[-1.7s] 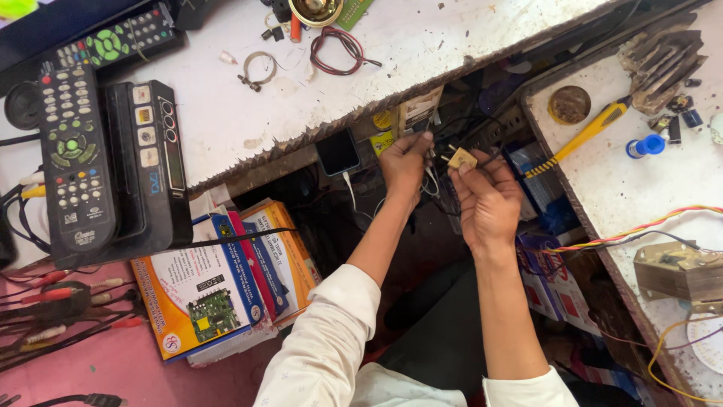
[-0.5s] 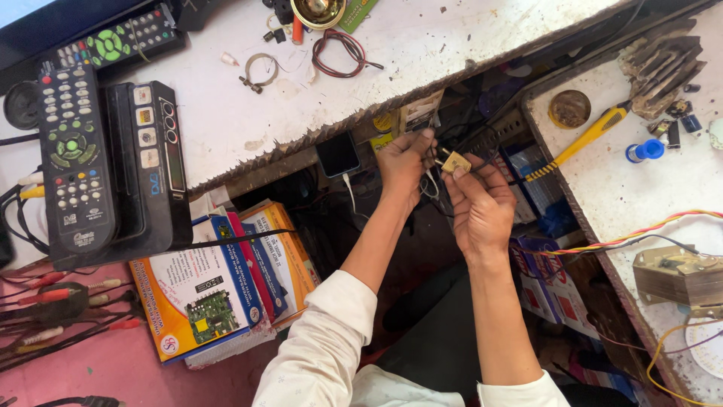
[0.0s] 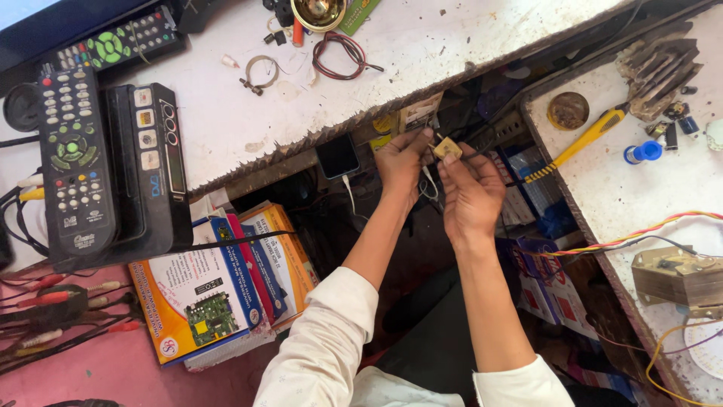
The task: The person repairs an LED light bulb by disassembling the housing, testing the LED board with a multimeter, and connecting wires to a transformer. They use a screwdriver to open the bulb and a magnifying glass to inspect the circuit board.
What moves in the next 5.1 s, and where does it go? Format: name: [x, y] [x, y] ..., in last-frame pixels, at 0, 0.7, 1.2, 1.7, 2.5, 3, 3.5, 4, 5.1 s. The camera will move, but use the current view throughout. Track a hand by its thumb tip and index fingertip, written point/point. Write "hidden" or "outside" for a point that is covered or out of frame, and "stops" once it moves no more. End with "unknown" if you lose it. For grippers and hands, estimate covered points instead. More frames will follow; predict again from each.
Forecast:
beige two-pin plug: [447, 149] [445, 146] [446, 147] [447, 145] [439, 134] [439, 133] [437, 132] stops
right hand: [452, 158]/[460, 147] [451, 155]/[458, 146] [450, 156]/[456, 147] [452, 153]/[459, 144] [442, 136]/[447, 141] [442, 137]/[449, 139] [440, 135]/[445, 138] [436, 133]/[441, 141] [436, 134]/[440, 130]

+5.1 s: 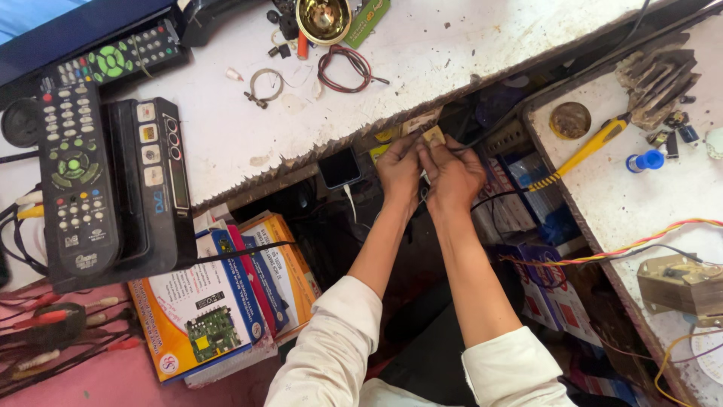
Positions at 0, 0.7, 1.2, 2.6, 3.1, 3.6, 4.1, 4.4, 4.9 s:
beige two-pin plug: [434, 137] [428, 136] [430, 133] [420, 108] stops
yellow transformer wire: [657, 386] [657, 386] [657, 386] outside outside outside outside outside outside
thin red transformer wire: [648, 360] [648, 360] hidden outside outside outside outside outside outside
left hand: [419, 142]/[421, 134] [418, 141]/[426, 140] [418, 136]/[415, 146] [605, 365]/[611, 361] outside outside outside outside outside
right hand: [437, 141]/[441, 138] [435, 139]/[439, 137] [436, 130]/[440, 133] outside outside outside outside outside outside

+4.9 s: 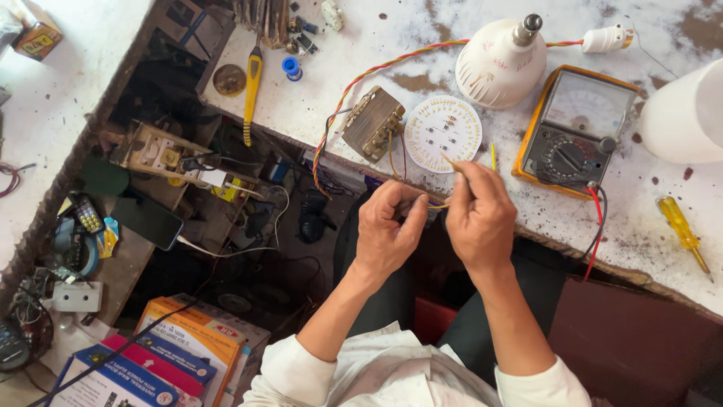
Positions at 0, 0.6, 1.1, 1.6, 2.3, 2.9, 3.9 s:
round white LED board: [443, 133] [451, 165] [450, 167] [451, 163] [451, 163] [451, 167] [362, 282]
yellow transformer wire: [436, 207] [441, 191] [450, 195] [389, 212] stops
thin red transformer wire: [404, 172] [407, 160] [407, 159] [371, 178] [361, 180] stops
left hand: [424, 197]/[418, 200] [424, 188]/[425, 181] [422, 185]/[425, 176] [385, 227]/[395, 208] [373, 269]/[381, 252] [449, 189]/[416, 141] [345, 275]/[353, 274]
right hand: [460, 175]/[462, 162] [464, 204]/[463, 186] [485, 191]/[488, 183] [435, 255]/[436, 253] [435, 152]/[443, 139] [432, 156]/[441, 141] [451, 132]/[465, 115]

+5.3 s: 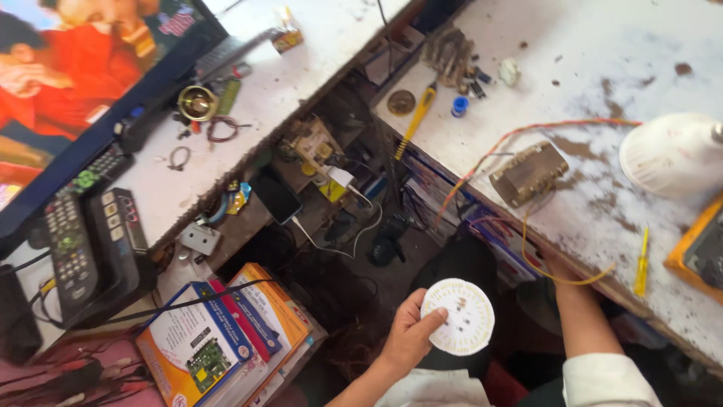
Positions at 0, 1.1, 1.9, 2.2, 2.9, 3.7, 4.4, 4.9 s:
round white LED board: [458, 317] [545, 296] [603, 305] [605, 309] [610, 308] [609, 308] outside outside
black magnifying glass: hidden [594, 365] [667, 375] [649, 361] [642, 361] [643, 363] outside outside
left hand: [443, 311]/[447, 304] [538, 290]/[540, 288] [604, 299]/[606, 296] [601, 298]/[604, 293] [599, 295]/[605, 290] [598, 296]/[602, 292] [702, 385]/[707, 381] [715, 398]/[722, 392]
right hand: [546, 215]/[568, 199] [584, 399]/[568, 370] [625, 388]/[634, 388] [610, 369]/[647, 379] [598, 365]/[635, 382] [597, 366]/[638, 379] outside outside

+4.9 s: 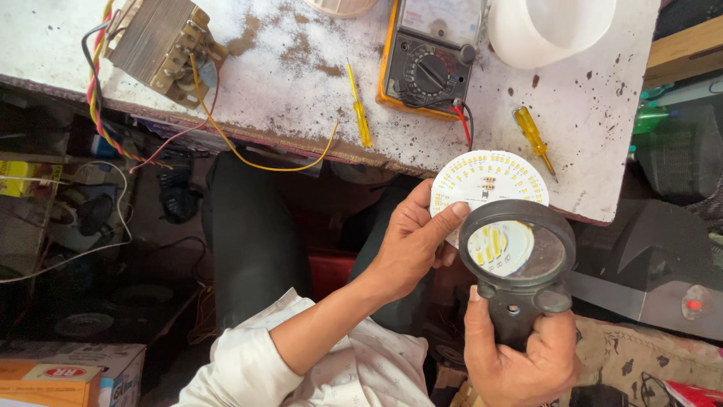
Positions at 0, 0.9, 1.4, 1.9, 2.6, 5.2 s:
round white LED board: [489, 200] [483, 197] [483, 197] [479, 194] [415, 168] [315, 104]
black magnifying glass: [516, 271] [510, 268] [509, 270] [537, 265] [616, 112] hidden
left hand: [462, 205]/[467, 191] [455, 204]/[460, 189] [456, 205]/[460, 190] [452, 202]/[455, 190] [394, 182]/[398, 170] outside
right hand: [476, 289]/[519, 274] [470, 283]/[506, 281] [469, 283]/[507, 286] [505, 282]/[543, 269] [598, 134]/[605, 134] unknown

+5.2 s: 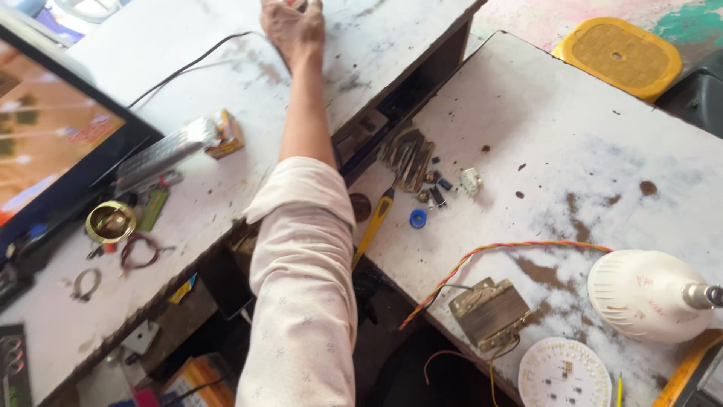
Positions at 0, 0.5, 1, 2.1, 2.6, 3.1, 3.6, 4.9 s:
yellow transformer wire: [493, 387] [493, 387] [493, 387] [493, 387] [493, 387] [493, 387] [493, 387] outside
thin red transformer wire: [458, 354] [458, 354] [458, 354] [458, 354] [458, 354] [458, 354] [470, 357] outside
small paper tea cup: [294, 5] [316, 84] [372, 280] outside outside hidden hidden outside

